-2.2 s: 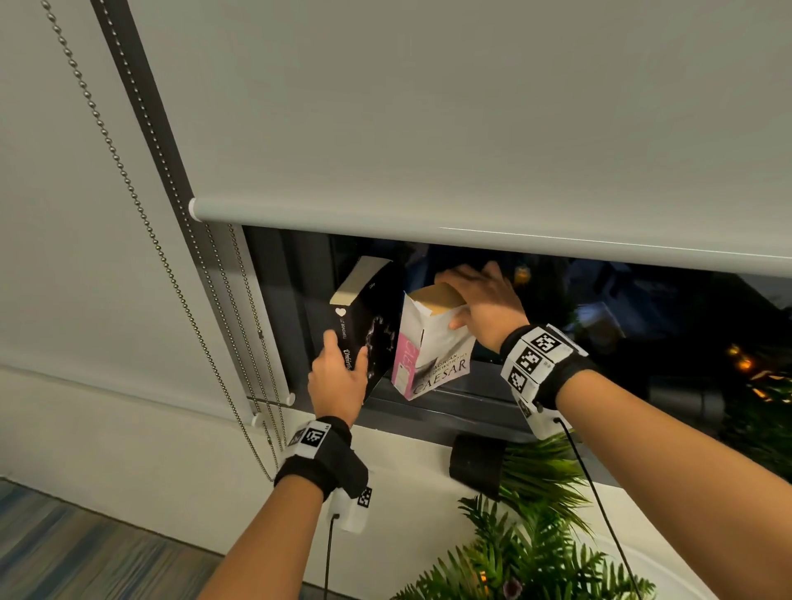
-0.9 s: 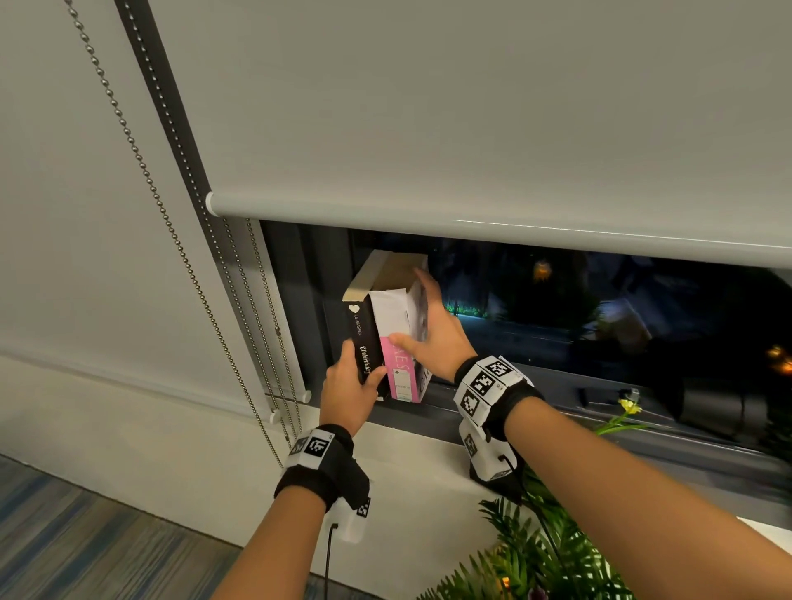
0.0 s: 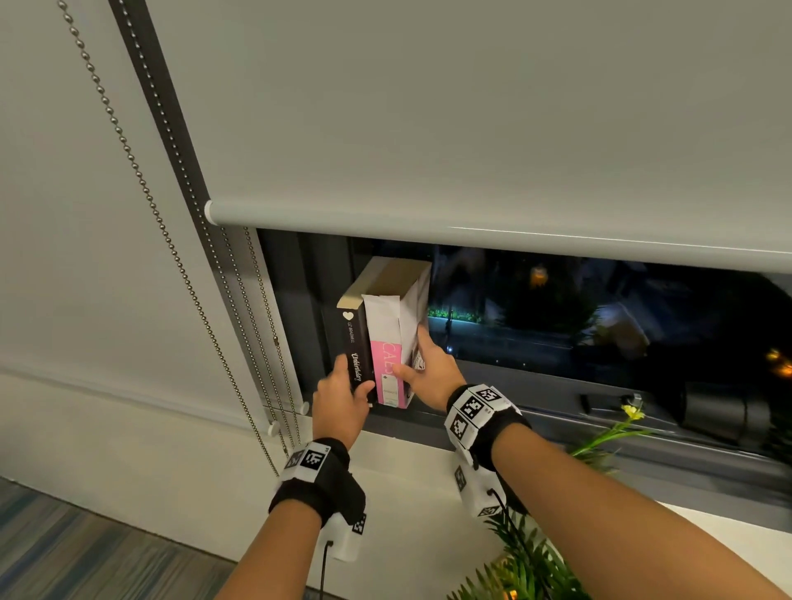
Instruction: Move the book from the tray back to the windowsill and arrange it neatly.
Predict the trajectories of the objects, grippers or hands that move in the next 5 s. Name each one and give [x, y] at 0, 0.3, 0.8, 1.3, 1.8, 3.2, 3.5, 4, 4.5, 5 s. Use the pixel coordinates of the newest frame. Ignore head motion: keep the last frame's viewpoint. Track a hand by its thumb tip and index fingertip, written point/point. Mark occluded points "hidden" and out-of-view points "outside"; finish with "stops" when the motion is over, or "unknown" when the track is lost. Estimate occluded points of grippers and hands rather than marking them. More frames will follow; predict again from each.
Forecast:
grey-blue and orange book: hidden hidden hidden outside outside outside outside outside [595, 472] [474, 344]
left hand: [374, 384]/[354, 362] [382, 381]/[350, 353] [378, 404]/[375, 408] [619, 580]/outside outside outside outside outside [625, 514]/[592, 457] [464, 362]/[459, 358]
right hand: [389, 365]/[410, 324] [391, 369]/[417, 323] [447, 375]/[471, 331] [696, 577]/[698, 591] outside outside outside outside [679, 411]/[654, 395] [512, 302]/[489, 271]

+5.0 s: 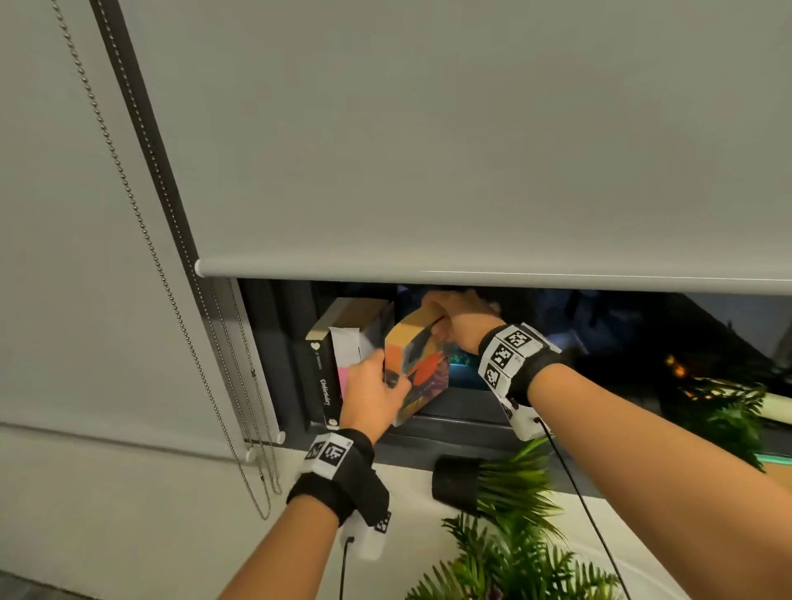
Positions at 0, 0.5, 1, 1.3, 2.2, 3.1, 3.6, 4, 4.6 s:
grey-blue and orange book: [417, 362] [392, 358] [382, 360] stops
left hand: [405, 375]/[401, 372] [387, 364]/[384, 361] [375, 379]/[358, 374] [378, 385]/[357, 377] [409, 411]/[399, 402] outside outside outside outside/[662, 554]
right hand: [440, 325]/[423, 302] [388, 359]/[391, 303] [371, 356]/[381, 319] [376, 357]/[382, 322] [445, 410]/[452, 382] outside outside outside [767, 589]/[767, 555]

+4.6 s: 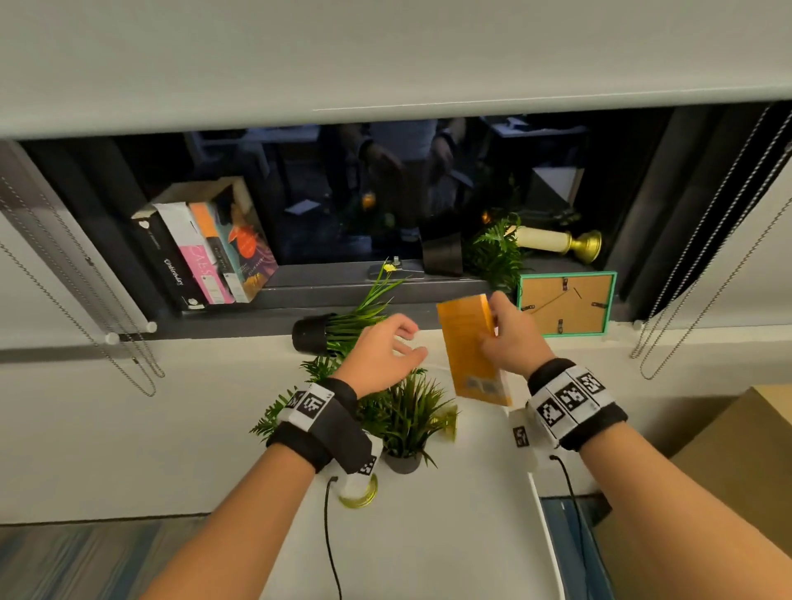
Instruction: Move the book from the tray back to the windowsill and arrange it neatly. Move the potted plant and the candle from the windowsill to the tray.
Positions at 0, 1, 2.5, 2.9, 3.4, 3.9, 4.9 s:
thin orange and green book: [473, 349] [268, 255] [254, 243] stops
left hand: [428, 349]/[419, 329] [285, 287]/[273, 240] [243, 282]/[238, 292] [262, 279]/[257, 291] [328, 299]/[327, 303] [368, 294]/[369, 283] [402, 267]/[396, 260]
right hand: [479, 335]/[483, 316] [269, 242]/[277, 227] [242, 267]/[257, 225] [259, 270]/[271, 230] [366, 264]/[372, 246] [446, 259]/[463, 236] [466, 264]/[448, 243]

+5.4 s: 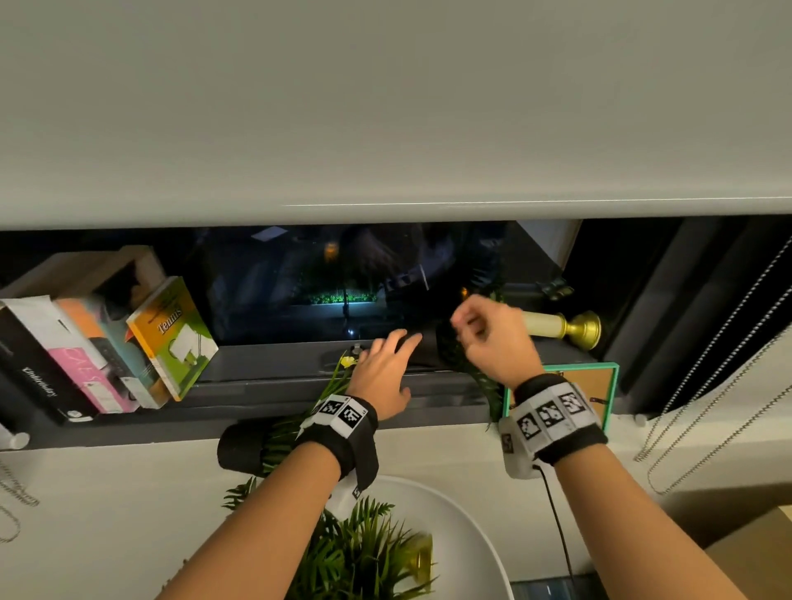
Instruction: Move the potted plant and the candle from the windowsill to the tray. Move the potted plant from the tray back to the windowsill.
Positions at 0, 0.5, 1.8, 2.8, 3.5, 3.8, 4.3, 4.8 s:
fern in black pot: [464, 350] [469, 343] [409, 357] [383, 563] outside outside outside outside
candle with gold base: [551, 325] [545, 325] [556, 322] hidden [438, 589] stops
left hand: [408, 387]/[419, 333] [417, 386]/[444, 339] [413, 427]/[396, 423] outside outside outside outside [253, 454]/[263, 459]
right hand: [464, 328]/[454, 321] [519, 345]/[521, 312] [531, 340]/[558, 309] outside/[442, 583] outside/[430, 556] outside/[431, 554] [435, 580]/[444, 515] [381, 441]/[391, 415]

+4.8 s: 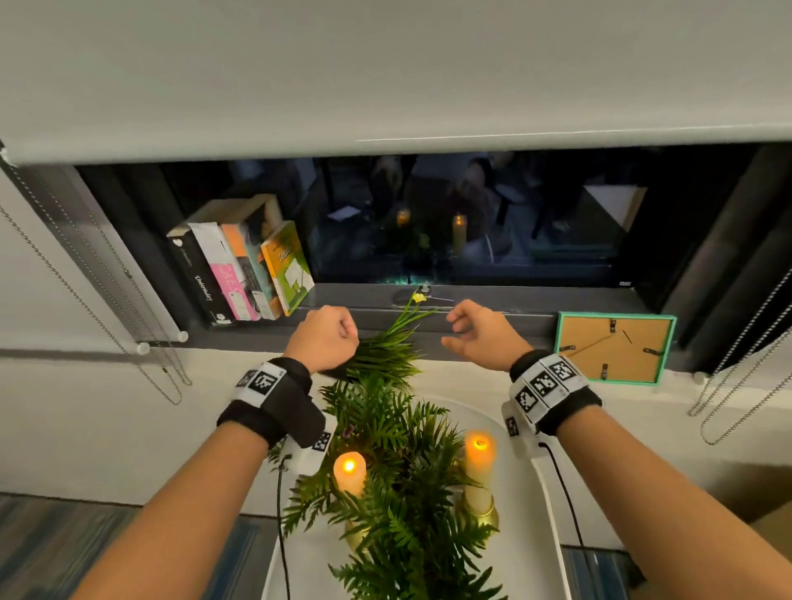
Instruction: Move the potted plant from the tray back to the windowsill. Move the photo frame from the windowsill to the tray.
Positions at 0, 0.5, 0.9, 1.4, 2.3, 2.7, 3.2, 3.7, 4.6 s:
potted grass with yellow flower: [374, 356] [372, 353] [362, 343] [376, 283] [489, 253] stops
teal photo frame: [614, 348] [614, 348] [614, 348] [614, 348] [614, 348] [614, 348] [604, 351] [504, 318] [336, 276]
left hand: [347, 339]/[354, 342] [338, 361]/[354, 347] [323, 360]/[335, 341] [366, 328]/[365, 307] [425, 322]/[434, 288] [426, 325]/[434, 299] [418, 327]/[428, 322] [426, 302]/[425, 309] [297, 274]/[298, 256]
right hand: [441, 342]/[450, 325] [416, 350]/[416, 343] [433, 352]/[429, 349] [433, 339]/[438, 318] [468, 297]/[501, 275] [542, 320]/[556, 285] [569, 340]/[570, 330] [518, 318]/[530, 296] [380, 303]/[389, 256]

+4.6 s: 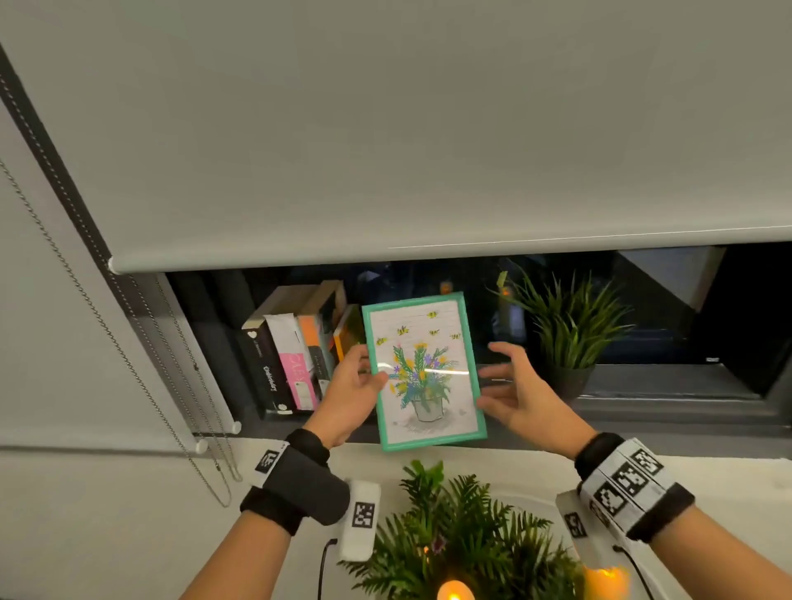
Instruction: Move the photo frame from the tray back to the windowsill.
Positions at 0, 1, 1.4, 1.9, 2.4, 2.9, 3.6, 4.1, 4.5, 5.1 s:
thin orange and green book: [349, 334] [349, 334] [349, 334] [348, 342] [349, 342] [346, 342] [348, 339] [351, 339] [350, 342] [346, 352]
teal photo frame: [423, 370] [404, 320] [402, 339] [404, 336] [412, 340] [400, 337] [398, 338] [399, 337] [393, 334] [393, 334]
left hand: [386, 370]/[386, 350] [372, 374]/[371, 349] [378, 389]/[376, 355] [370, 399]/[364, 353] [370, 393]/[368, 357] [356, 399]/[356, 378] [365, 405]/[350, 359] [372, 401]/[356, 359] [342, 379]/[330, 371] [325, 374]/[312, 372]
right hand: [479, 401]/[482, 348] [427, 340]/[421, 325] [426, 360]/[417, 347] [421, 357]/[417, 346] [429, 362]/[428, 349] [413, 359]/[419, 347] [419, 368]/[418, 354] [419, 365]/[420, 353] [416, 345]/[443, 327] [336, 349]/[334, 325]

